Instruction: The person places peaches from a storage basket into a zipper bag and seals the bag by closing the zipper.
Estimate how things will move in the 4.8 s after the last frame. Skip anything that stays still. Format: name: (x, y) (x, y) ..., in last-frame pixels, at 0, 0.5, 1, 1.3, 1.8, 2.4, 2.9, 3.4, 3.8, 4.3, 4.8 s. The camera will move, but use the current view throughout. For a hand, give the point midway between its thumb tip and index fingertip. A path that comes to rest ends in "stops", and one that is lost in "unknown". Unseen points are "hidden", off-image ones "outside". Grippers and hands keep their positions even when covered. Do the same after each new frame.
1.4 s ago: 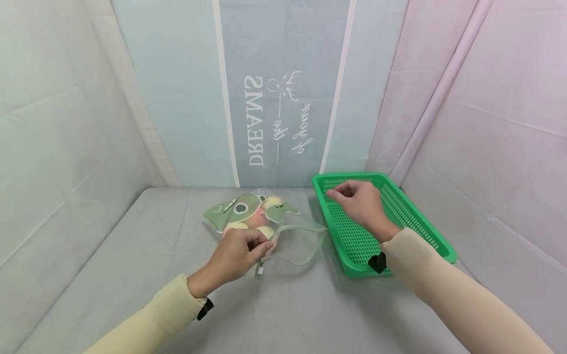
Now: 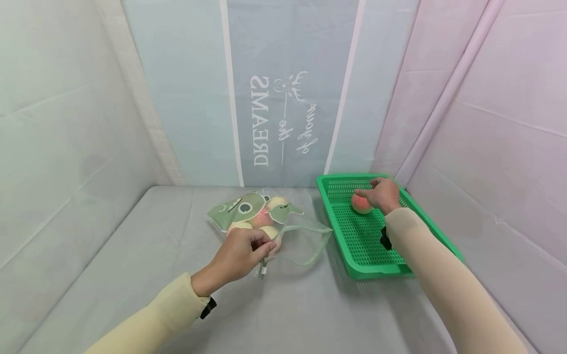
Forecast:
pink and yellow peach: (361, 203) (362, 201) (362, 201) (362, 200) (362, 202) (360, 202) (353, 194) (354, 189) (349, 197) (339, 210) (324, 225)
right hand: (370, 187) (371, 191) (372, 195) (371, 196) (374, 199) (372, 200) (363, 195) (365, 187) (361, 194) (351, 207) (336, 222)

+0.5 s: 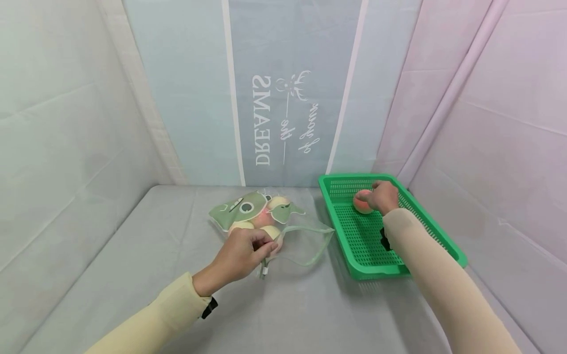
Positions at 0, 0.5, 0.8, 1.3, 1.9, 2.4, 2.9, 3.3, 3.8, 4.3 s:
pink and yellow peach: (364, 202) (364, 201) (364, 201) (364, 202) (362, 202) (355, 194) (356, 189) (351, 197) (341, 210) (326, 225)
right hand: (373, 191) (374, 195) (373, 196) (376, 199) (374, 201) (365, 196) (367, 187) (363, 194) (353, 207) (337, 223)

